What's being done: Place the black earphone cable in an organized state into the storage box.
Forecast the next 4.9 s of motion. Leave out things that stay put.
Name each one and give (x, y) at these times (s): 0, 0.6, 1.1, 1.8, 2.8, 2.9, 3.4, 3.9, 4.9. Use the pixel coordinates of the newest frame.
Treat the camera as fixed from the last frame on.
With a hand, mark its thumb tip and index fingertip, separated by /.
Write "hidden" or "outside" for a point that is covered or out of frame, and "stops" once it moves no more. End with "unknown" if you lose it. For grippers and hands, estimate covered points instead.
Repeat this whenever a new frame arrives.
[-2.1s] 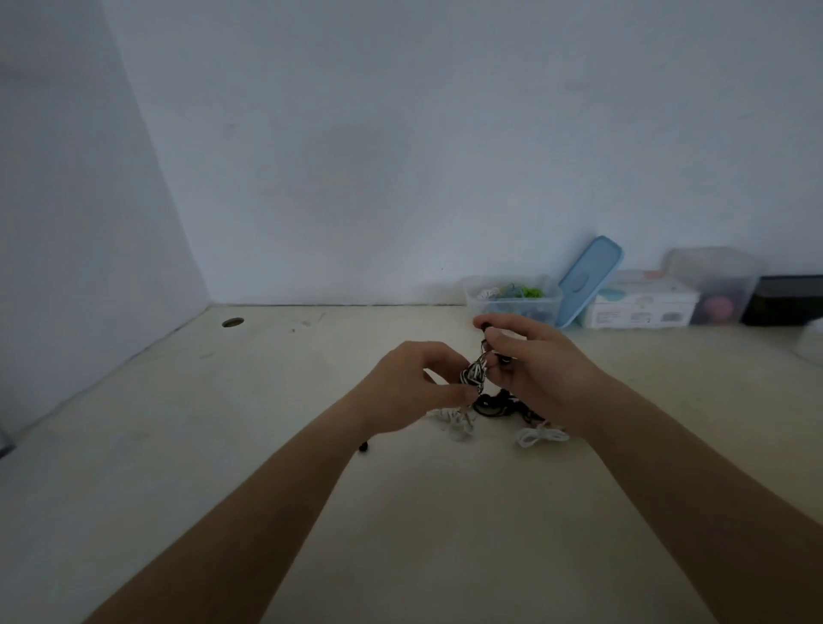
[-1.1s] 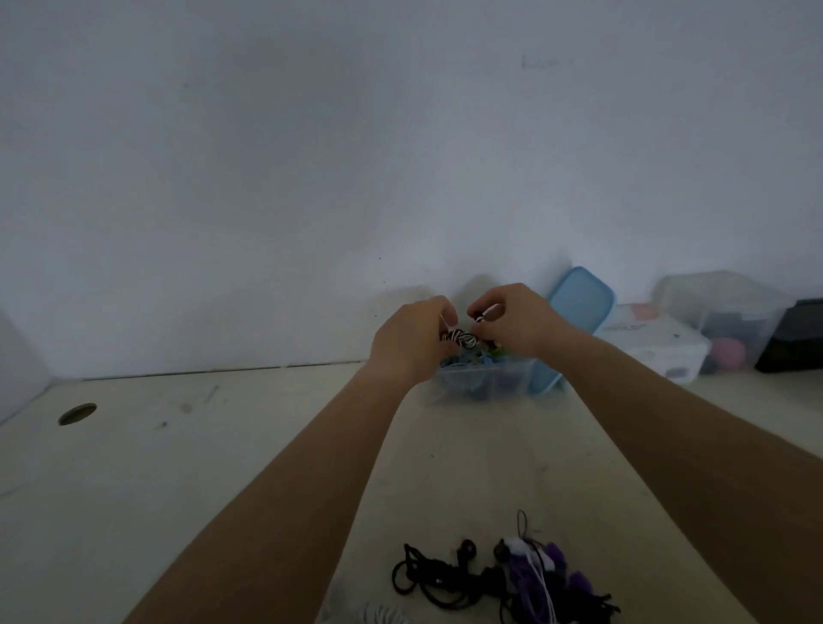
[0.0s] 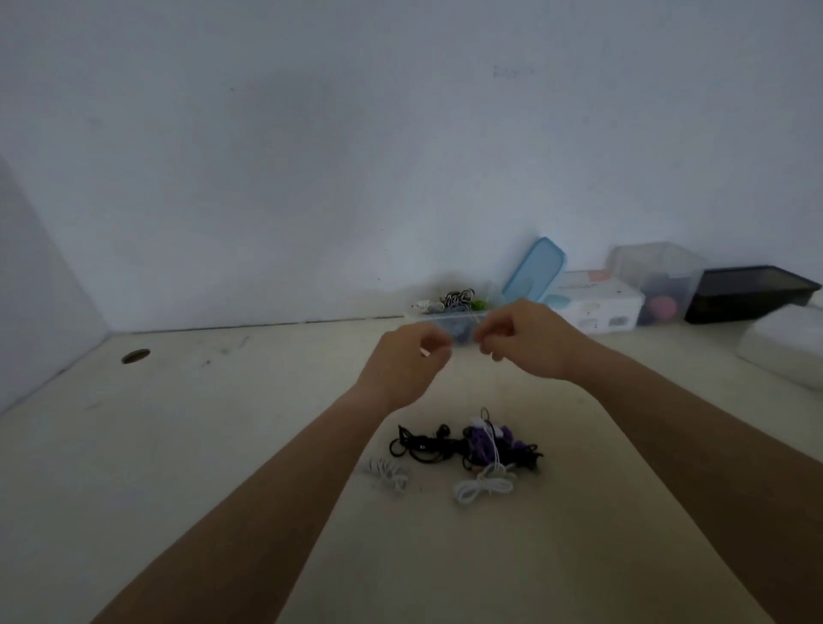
black earphones: (426, 445) (441, 450) (406, 399) (359, 363) (389, 452) (382, 454) (367, 434) (371, 430) (378, 451)
small black ear tip: hidden (286, 477) (286, 477) (286, 477) hidden hidden hidden (336, 443) (340, 448)
left hand: (446, 348)/(450, 343) (428, 459)/(449, 417) (406, 386)/(407, 371) (334, 361)/(329, 351) (297, 470)/(291, 467) (294, 475)/(292, 470) (289, 442)/(294, 430) (338, 449)/(336, 422) (347, 457)/(340, 427)
right hand: (489, 341)/(472, 343) (488, 452)/(499, 431) (459, 404)/(428, 375) (409, 416)/(410, 430) (365, 420)/(358, 409) (355, 426)/(349, 416) (365, 423)/(361, 419) (363, 410)/(349, 429) (362, 413)/(362, 436)

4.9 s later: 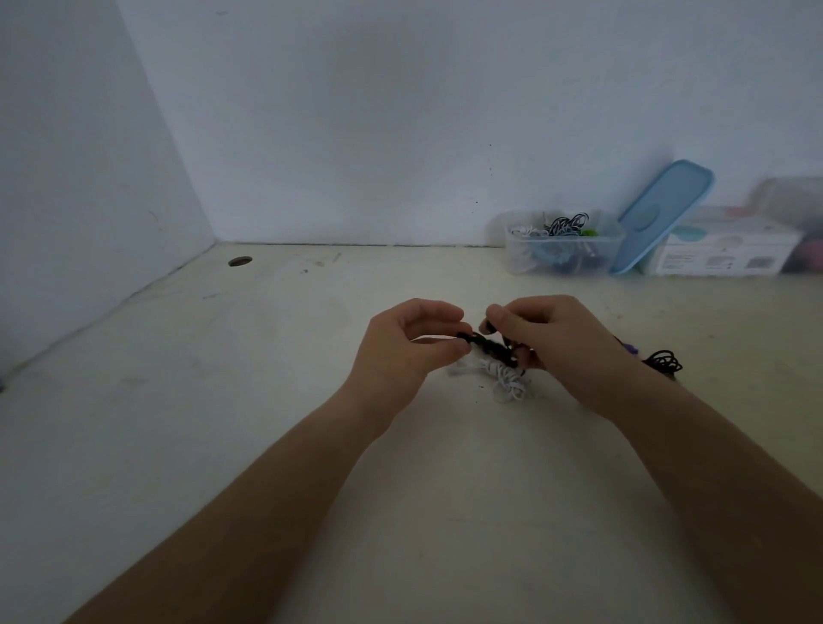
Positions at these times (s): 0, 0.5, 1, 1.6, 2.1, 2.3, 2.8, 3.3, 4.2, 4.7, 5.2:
black earphones: (495, 349) (486, 345) (485, 340) (481, 340) (475, 339) (475, 333) (474, 335) (476, 338) (483, 349) (480, 355) (477, 357)
small black ear tip: (463, 336) (462, 331) (463, 331) (465, 334) (463, 330) (462, 327) (464, 327) (467, 327) (464, 360) (458, 395) (460, 396)
left hand: (466, 347)/(460, 319) (457, 342)/(466, 322) (454, 340)/(463, 321) (456, 341)/(461, 326) (453, 337)/(457, 322) (453, 334)/(457, 319) (453, 336)/(457, 319) (457, 335)/(463, 316) (460, 372)/(476, 348) (411, 326)/(423, 327) (410, 356)/(415, 349)
right hand: (486, 306)/(481, 332) (486, 325)/(473, 322) (488, 332)/(472, 320) (483, 332)/(473, 322) (477, 330)/(472, 322) (480, 326)/(473, 318) (479, 330)/(470, 321) (478, 331)/(474, 322) (506, 286)/(493, 314) (477, 328)/(474, 320) (450, 347)/(463, 343)

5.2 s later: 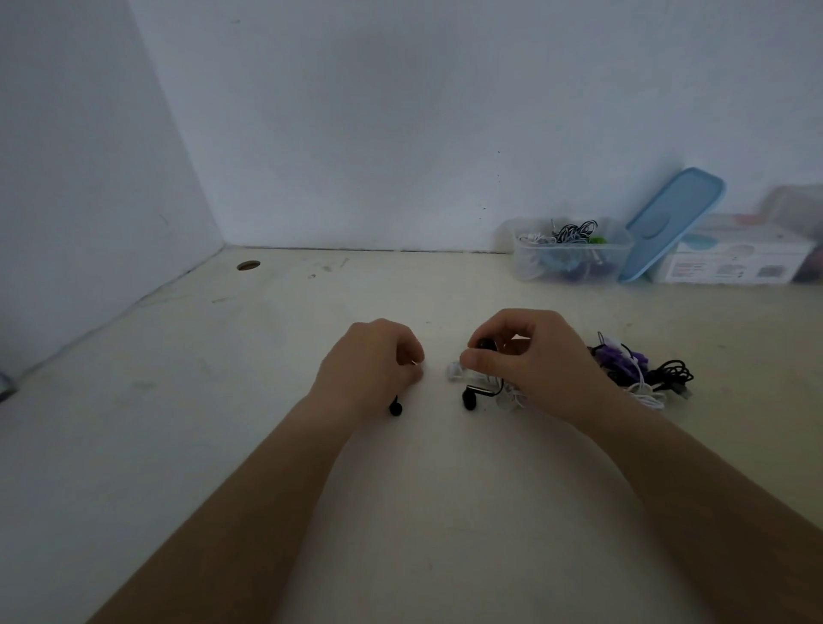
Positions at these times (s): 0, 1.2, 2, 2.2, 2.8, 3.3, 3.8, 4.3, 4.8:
small black ear tip: (469, 404) (469, 406) (466, 409) (466, 409) (466, 411) (468, 411) (476, 413) (478, 416) (498, 425)
left hand: (418, 362)/(423, 356) (450, 347)/(456, 329) (455, 356)/(462, 335) (457, 355)/(462, 335) (459, 342)/(469, 326) (461, 343)/(471, 327) (462, 343)/(472, 329) (463, 346)/(469, 331) (462, 339)/(469, 329)
right hand: (460, 354)/(472, 351) (484, 344)/(475, 334) (485, 345)/(476, 335) (485, 345)/(475, 337) (485, 338)/(478, 330) stops

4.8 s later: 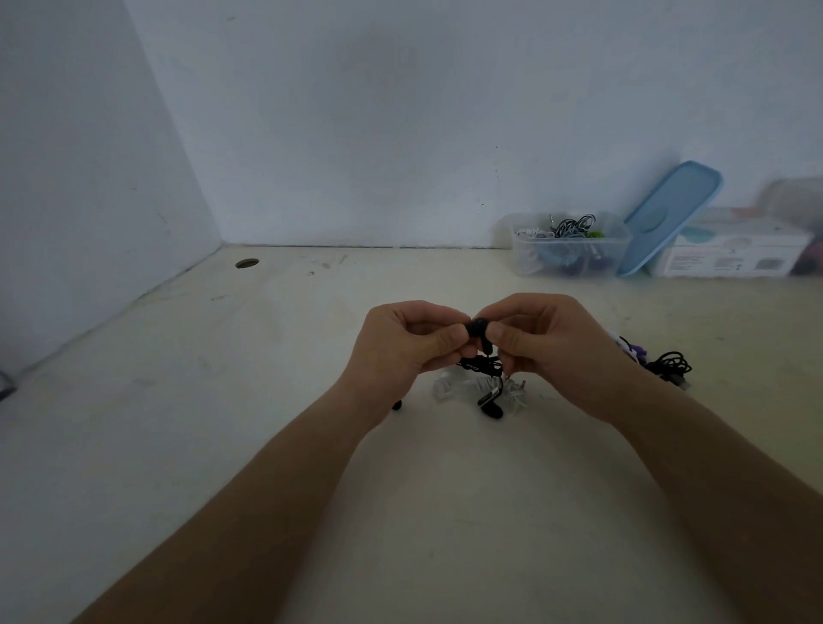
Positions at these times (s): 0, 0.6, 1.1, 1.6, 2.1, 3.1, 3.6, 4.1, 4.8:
black earphones: (482, 364) (490, 355) (479, 318) (470, 309) (466, 303) (497, 362) (478, 354) (473, 359) (470, 368)
small black ear tip: (496, 413) (510, 440) (510, 440) (510, 440) (510, 440) (521, 455) (482, 331) (479, 328) (488, 341)
small black ear tip: (471, 329) (495, 294) (523, 280) hidden hidden hidden hidden hidden hidden
left hand: (461, 333)/(467, 323) (466, 345)/(483, 322) (471, 326)/(477, 308) (468, 314)/(467, 299) (463, 301)/(458, 289) (499, 444)/(504, 441) (469, 344)/(474, 323) (460, 332)/(468, 317) (473, 345)/(475, 329)
right hand: (484, 332)/(477, 324) (506, 301)/(490, 298) (522, 295)/(515, 267) (518, 323)/(504, 303) (482, 348)/(470, 335) (500, 356)/(491, 339) (504, 337)/(486, 323) stops

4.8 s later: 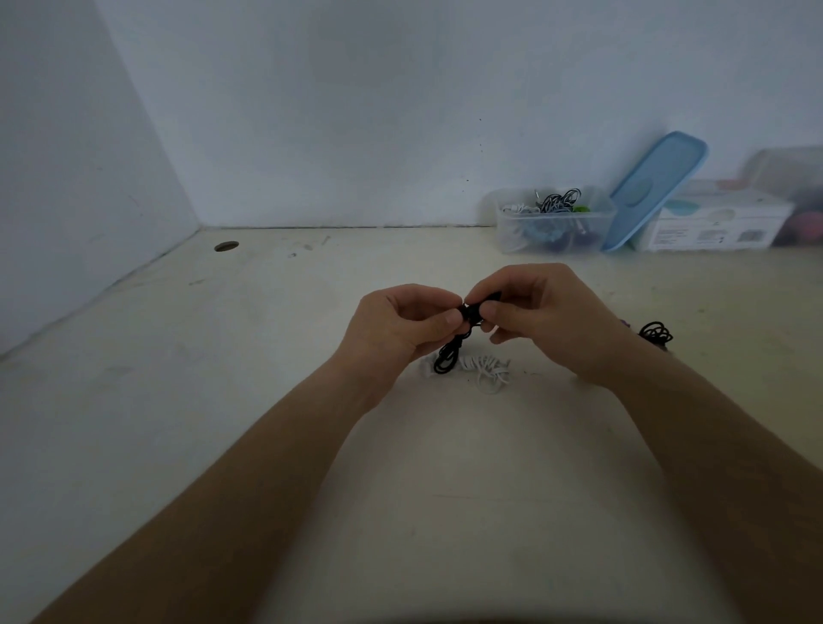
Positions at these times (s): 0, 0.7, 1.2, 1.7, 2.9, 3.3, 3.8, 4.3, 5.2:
black earphones: (453, 345) (449, 353) (449, 353) (448, 354) (448, 352) (449, 346) (452, 338) (463, 321) (562, 146)
left hand: (456, 321)/(458, 305) (457, 326)/(460, 313) (456, 325)/(457, 313) (459, 325)/(458, 314) (453, 325)/(456, 312) (451, 316)/(456, 303) (452, 307)/(447, 303) (454, 308)/(450, 279) (551, 168)/(546, 150)
right hand: (483, 309)/(470, 303) (485, 315)/(477, 312) (481, 314)/(469, 310) (480, 312)/(467, 304) (476, 311)/(463, 300) (480, 302)/(470, 293) (480, 300)/(466, 294) (483, 269)/(478, 260) (603, 147)/(602, 142)

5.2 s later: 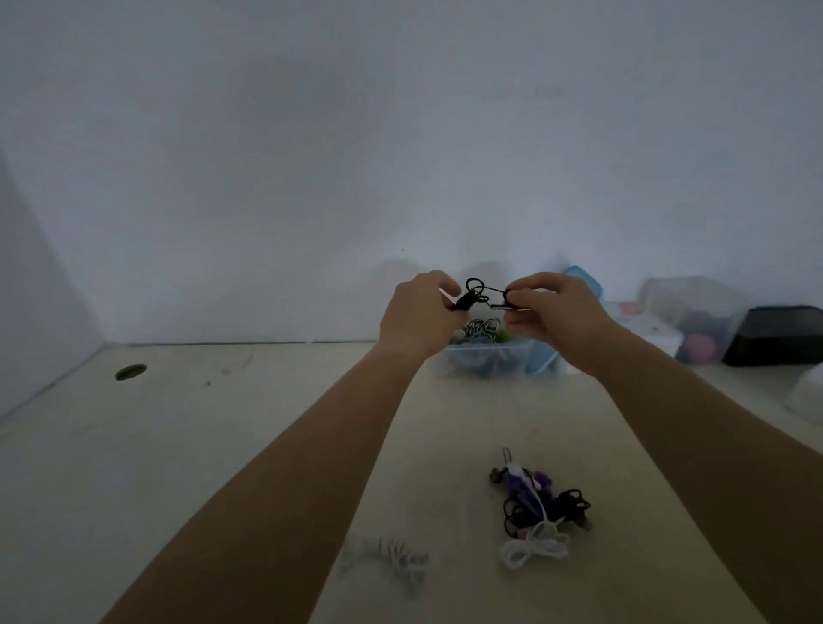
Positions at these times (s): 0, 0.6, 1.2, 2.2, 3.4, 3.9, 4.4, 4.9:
black earphones: (473, 296) (472, 313) (455, 322) stops
black earphones: (556, 508) (556, 508) (556, 508) (555, 498) (521, 416) (511, 434) (434, 518) (395, 570)
purple earphones: (525, 490) (525, 490) (525, 490) (520, 497) (545, 535) (547, 560) (547, 560) hidden
white earphones: (534, 548) (534, 548) (534, 548) (527, 528) (468, 515) (473, 501) (473, 501) hidden
left hand: (465, 313)/(460, 295) (444, 315)/(460, 310) (459, 327)/(471, 324) (524, 506)/(511, 450) (539, 505)/(504, 431) (477, 445)/(484, 432) (373, 478)/(371, 448) (367, 487)/(344, 493)
right hand: (511, 297)/(509, 294) (499, 310)/(487, 313) (522, 315)/(499, 313) (568, 495)/(554, 482) (543, 401)/(534, 399) (499, 439)/(499, 437) (404, 507)/(407, 490) (352, 506)/(343, 492)

